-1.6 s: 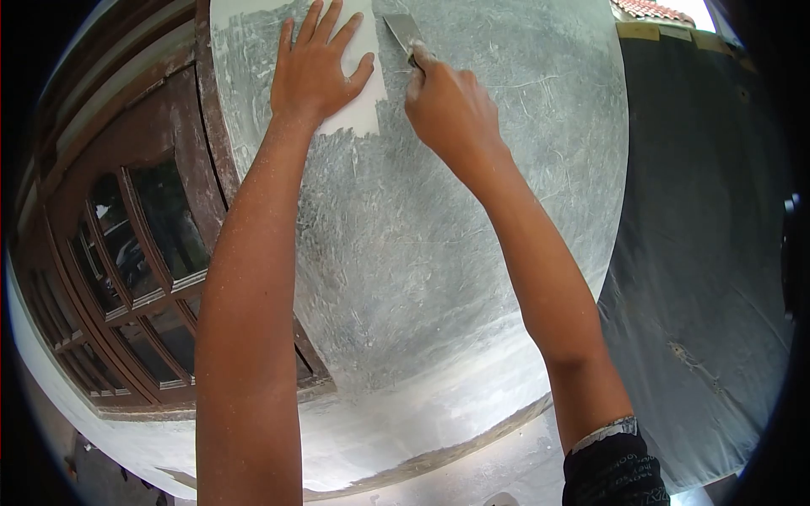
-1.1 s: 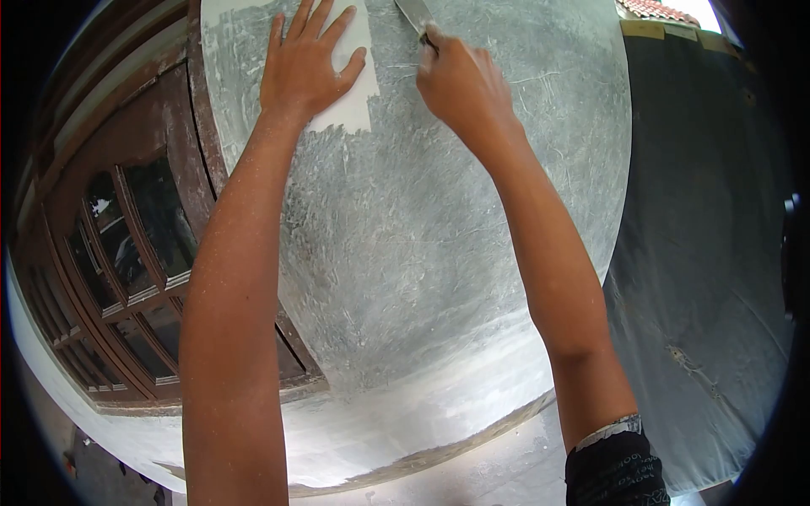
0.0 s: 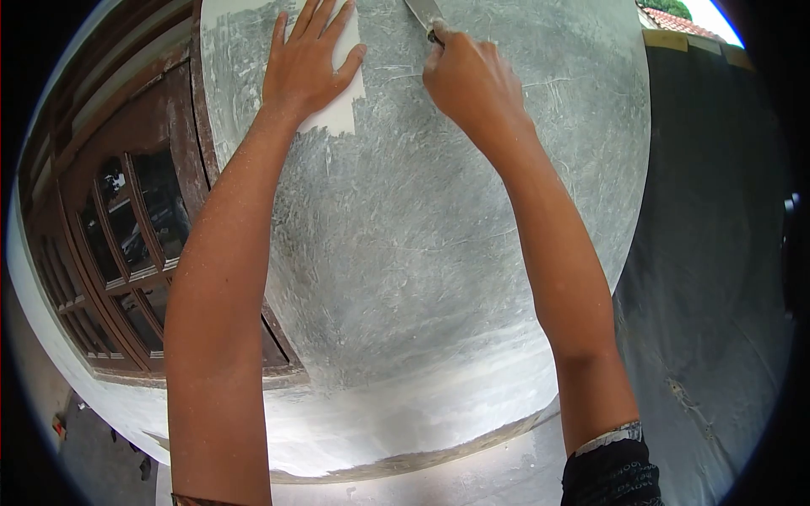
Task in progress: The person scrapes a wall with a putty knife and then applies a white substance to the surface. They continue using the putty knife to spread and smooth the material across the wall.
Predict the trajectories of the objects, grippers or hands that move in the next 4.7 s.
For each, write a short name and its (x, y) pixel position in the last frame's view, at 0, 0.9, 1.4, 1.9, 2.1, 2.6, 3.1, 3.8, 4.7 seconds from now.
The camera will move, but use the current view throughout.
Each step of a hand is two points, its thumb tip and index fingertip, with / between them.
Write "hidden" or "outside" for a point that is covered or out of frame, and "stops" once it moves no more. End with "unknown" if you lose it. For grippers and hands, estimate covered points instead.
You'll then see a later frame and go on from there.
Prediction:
metal putty knife with black handle: (432, 20) (424, 3) (426, 10) (427, 23) (418, 3) (423, 16) (419, 19) (418, 19) (410, 10)
right hand: (438, 51)/(436, 32) (438, 28)/(438, 28) (432, 36)/(428, 20) (440, 68)/(437, 40) (431, 26)/(433, 27) (430, 50)/(427, 29) (430, 63)/(434, 30) (427, 65)/(432, 29) (416, 43)/(413, 22)

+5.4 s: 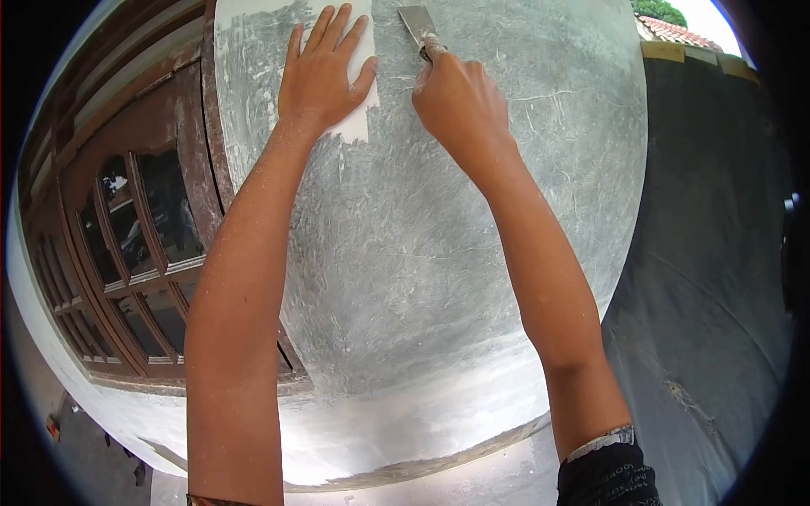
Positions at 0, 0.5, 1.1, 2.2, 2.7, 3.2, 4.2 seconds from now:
metal putty knife with black handle: (425, 37) (411, 17) (406, 37) (410, 25) (412, 38) (404, 20) (405, 33)
right hand: (432, 81)/(436, 52) (416, 44)/(419, 19) (409, 71)/(416, 47) (417, 45)/(416, 25) (421, 77)/(417, 50) (413, 42)/(415, 22) (412, 61)/(413, 38)

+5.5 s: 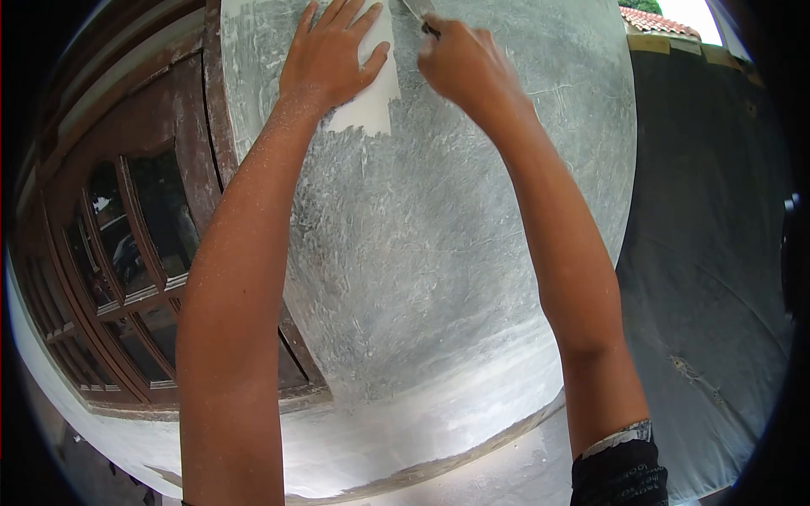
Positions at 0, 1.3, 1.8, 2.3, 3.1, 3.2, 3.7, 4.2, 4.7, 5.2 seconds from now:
metal putty knife with black handle: (423, 18) (413, 3) (416, 25) (411, 5) (422, 5) (422, 4) (435, 24) (440, 12) (449, 7) (457, 18)
right hand: (436, 45)/(428, 21) (425, 26)/(419, 6) (426, 52)/(421, 27) (418, 31)/(415, 5) (433, 37)/(424, 10) (434, 30)/(429, 15) (447, 54)/(438, 25) (451, 33)/(444, 11) (461, 30)/(454, 13) (465, 38)/(458, 14)

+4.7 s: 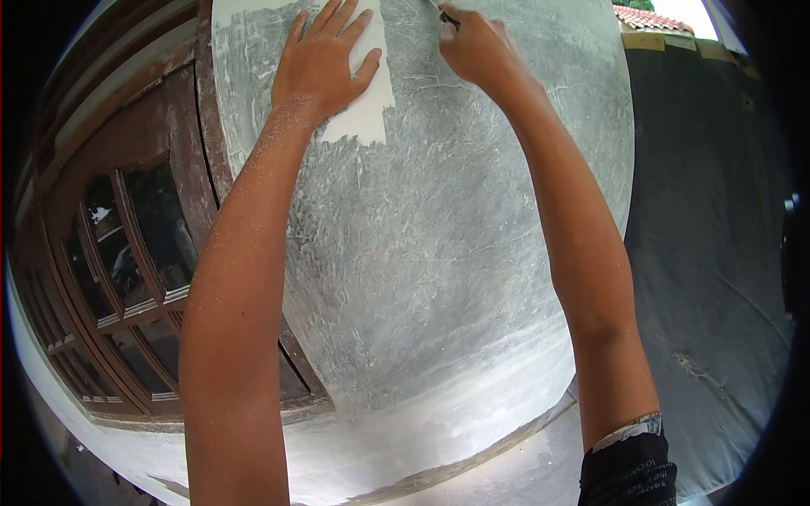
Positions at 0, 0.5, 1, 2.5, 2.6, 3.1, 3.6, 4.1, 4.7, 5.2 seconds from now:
right hand: (454, 34)/(447, 17) (459, 42)/(451, 18) (459, 42)/(454, 19) (453, 36)/(443, 15) (456, 45)/(447, 23) (449, 23)/(441, 5) (454, 30)/(448, 8) (456, 35)/(445, 16) (450, 17)/outside (455, 33)/(444, 17)

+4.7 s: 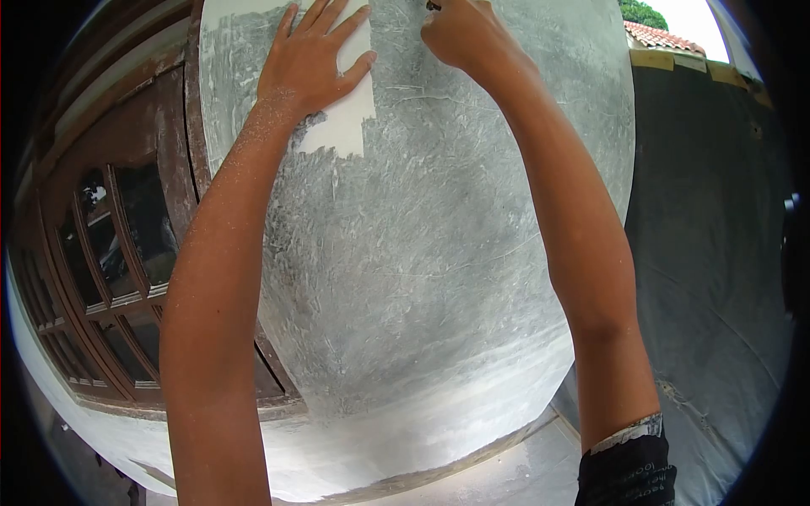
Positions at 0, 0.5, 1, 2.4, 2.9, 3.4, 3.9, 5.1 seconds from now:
metal putty knife with black handle: (432, 5) (429, 17) (430, 19) (423, 9) (425, 20) (417, 8) (417, 2) (411, 14)
right hand: (440, 25)/(432, 3) (443, 43)/(435, 24) (441, 45)/(435, 22) (436, 38)/(428, 16) (434, 38)/(428, 17) (432, 41)/(423, 22) (434, 25)/(427, 4) (422, 39)/(415, 24)

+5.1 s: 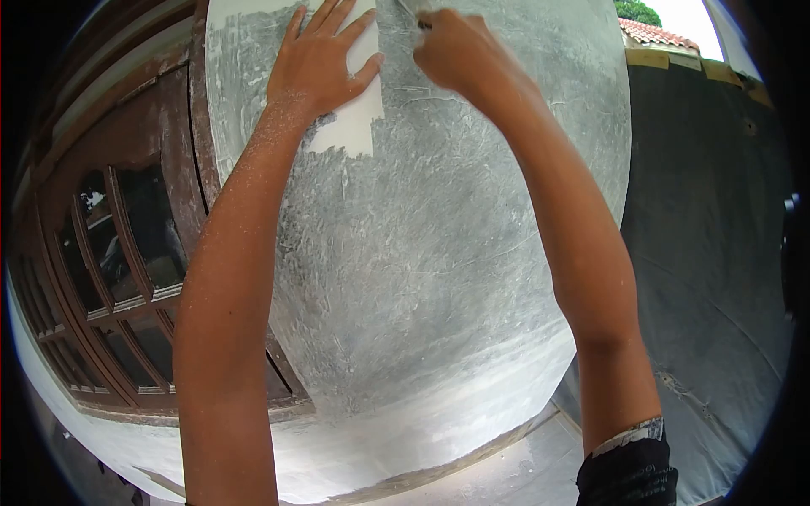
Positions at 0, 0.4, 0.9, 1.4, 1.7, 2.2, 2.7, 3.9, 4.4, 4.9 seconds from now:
metal putty knife with black handle: (419, 16) (416, 17) (415, 20) (408, 2) (410, 13) outside (408, 21) (399, 10) outside (410, 10)
right hand: (431, 42)/(422, 26) (426, 39)/(416, 17) (426, 51)/(420, 32) (418, 26)/(410, 6) (417, 32)/(413, 14) (413, 22)/(408, 1) (414, 39)/(412, 18) (406, 28)/(406, 9) (406, 18)/outside (414, 38)/(412, 15)

